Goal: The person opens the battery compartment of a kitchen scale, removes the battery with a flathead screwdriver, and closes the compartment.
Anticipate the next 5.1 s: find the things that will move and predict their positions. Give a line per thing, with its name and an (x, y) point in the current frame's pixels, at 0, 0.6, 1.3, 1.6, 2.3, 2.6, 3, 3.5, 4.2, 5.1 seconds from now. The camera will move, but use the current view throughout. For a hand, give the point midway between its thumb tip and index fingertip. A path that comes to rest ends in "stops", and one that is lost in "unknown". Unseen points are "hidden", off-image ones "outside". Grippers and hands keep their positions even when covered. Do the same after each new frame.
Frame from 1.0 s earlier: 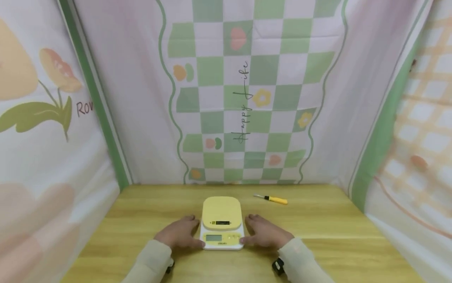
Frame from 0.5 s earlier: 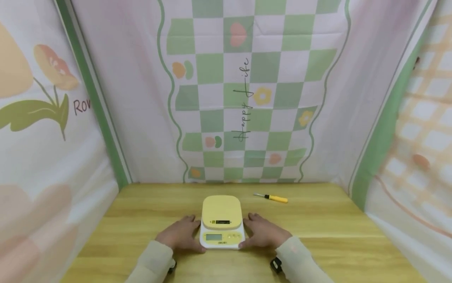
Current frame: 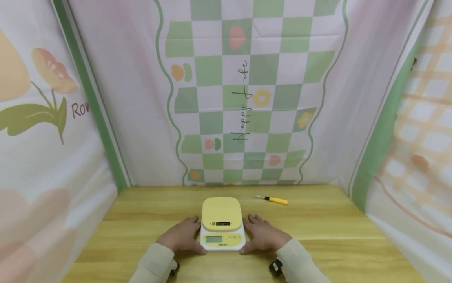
left hand: (215, 237) (214, 234) (213, 219) (214, 217) (213, 214) (216, 214) (216, 216) (216, 210) stops
right hand: (250, 235) (248, 227) (248, 216) (245, 215) (244, 215) (247, 212) (246, 213) (248, 208) stops

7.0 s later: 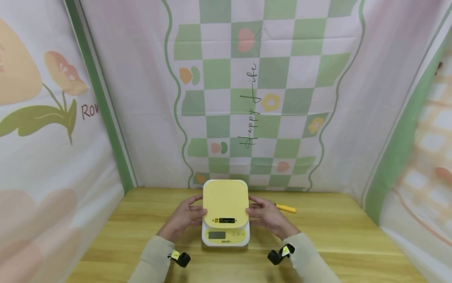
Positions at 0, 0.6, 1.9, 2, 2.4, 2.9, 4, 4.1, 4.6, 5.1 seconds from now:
yellow and white kitchen scale: (226, 213) (225, 212) (229, 204) (229, 205) (229, 206) (229, 210) (231, 217) (231, 217) (230, 218) (229, 220)
left hand: (215, 203) (215, 203) (219, 204) (219, 204) (218, 207) (218, 214) (221, 217) (221, 217) (222, 219) (224, 223)
right hand: (256, 203) (256, 203) (256, 204) (256, 205) (258, 209) (259, 214) (258, 216) (257, 216) (252, 219) (252, 221)

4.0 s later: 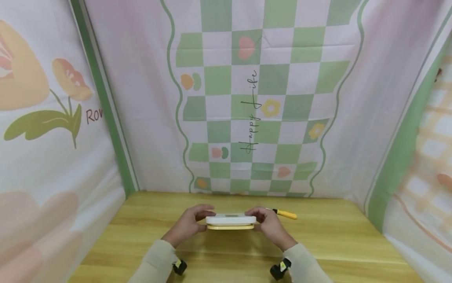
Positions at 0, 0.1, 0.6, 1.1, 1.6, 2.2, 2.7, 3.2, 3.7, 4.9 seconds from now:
left hand: (221, 221) (221, 221) (222, 223) (224, 227) (226, 231) (227, 235) (226, 234) (222, 236) (222, 235) (217, 216)
right hand: (258, 221) (257, 221) (252, 224) (252, 226) (251, 229) (251, 231) (253, 231) (251, 237) (252, 237) (262, 230)

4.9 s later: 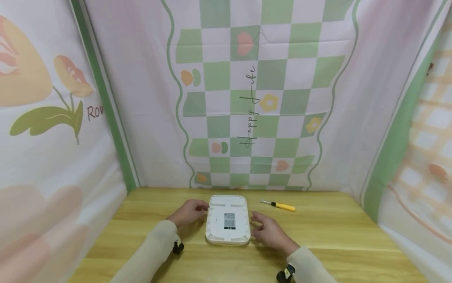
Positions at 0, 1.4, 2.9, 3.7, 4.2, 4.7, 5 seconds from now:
left hand: (218, 209) (224, 198) (220, 203) (215, 205) (213, 207) (211, 210) (209, 211)
right hand: (261, 223) (252, 237) (256, 237) (257, 231) (259, 227) stops

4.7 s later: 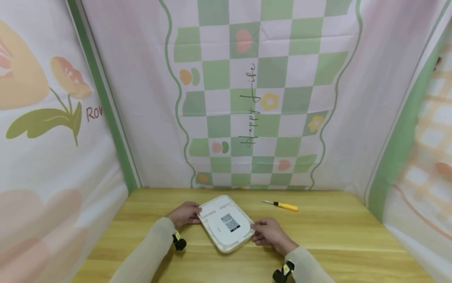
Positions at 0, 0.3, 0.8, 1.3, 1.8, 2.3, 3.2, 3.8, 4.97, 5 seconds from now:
left hand: (212, 210) (211, 211) (208, 214) (208, 220) (208, 225) (209, 229) (211, 235) (211, 235) (209, 218) (210, 218)
right hand: (260, 226) (260, 225) (260, 222) (260, 220) (260, 217) (260, 215) (259, 211) (258, 210) (252, 216) (252, 217)

